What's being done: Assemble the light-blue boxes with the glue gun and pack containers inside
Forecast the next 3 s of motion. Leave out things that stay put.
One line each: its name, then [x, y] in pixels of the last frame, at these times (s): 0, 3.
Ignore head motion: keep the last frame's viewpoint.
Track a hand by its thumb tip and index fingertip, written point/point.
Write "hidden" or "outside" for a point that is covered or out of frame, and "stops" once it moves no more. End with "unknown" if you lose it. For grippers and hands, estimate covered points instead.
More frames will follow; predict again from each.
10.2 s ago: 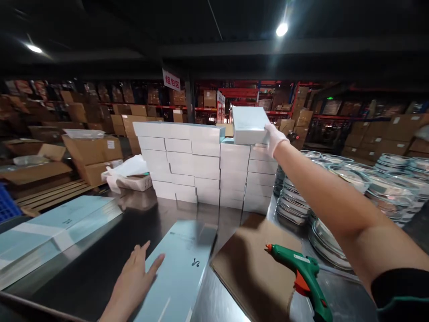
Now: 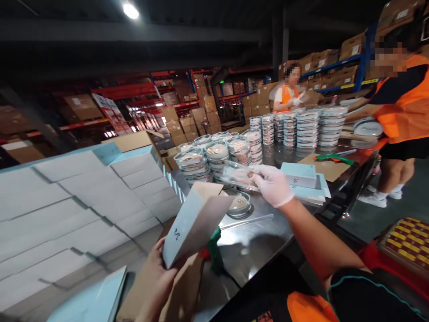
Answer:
green glue gun: [214, 248] [207, 219]
right hand: [250, 175]/[246, 175] [197, 226]/[201, 231]

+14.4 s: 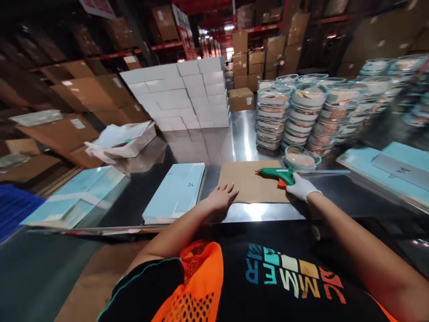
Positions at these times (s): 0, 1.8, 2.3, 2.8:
light-blue box: [176, 191] [246, 173] [255, 197] [247, 168]
green glue gun: [280, 175] [301, 154] stops
right hand: [284, 189]/[286, 179] [291, 168]/[275, 165] unknown

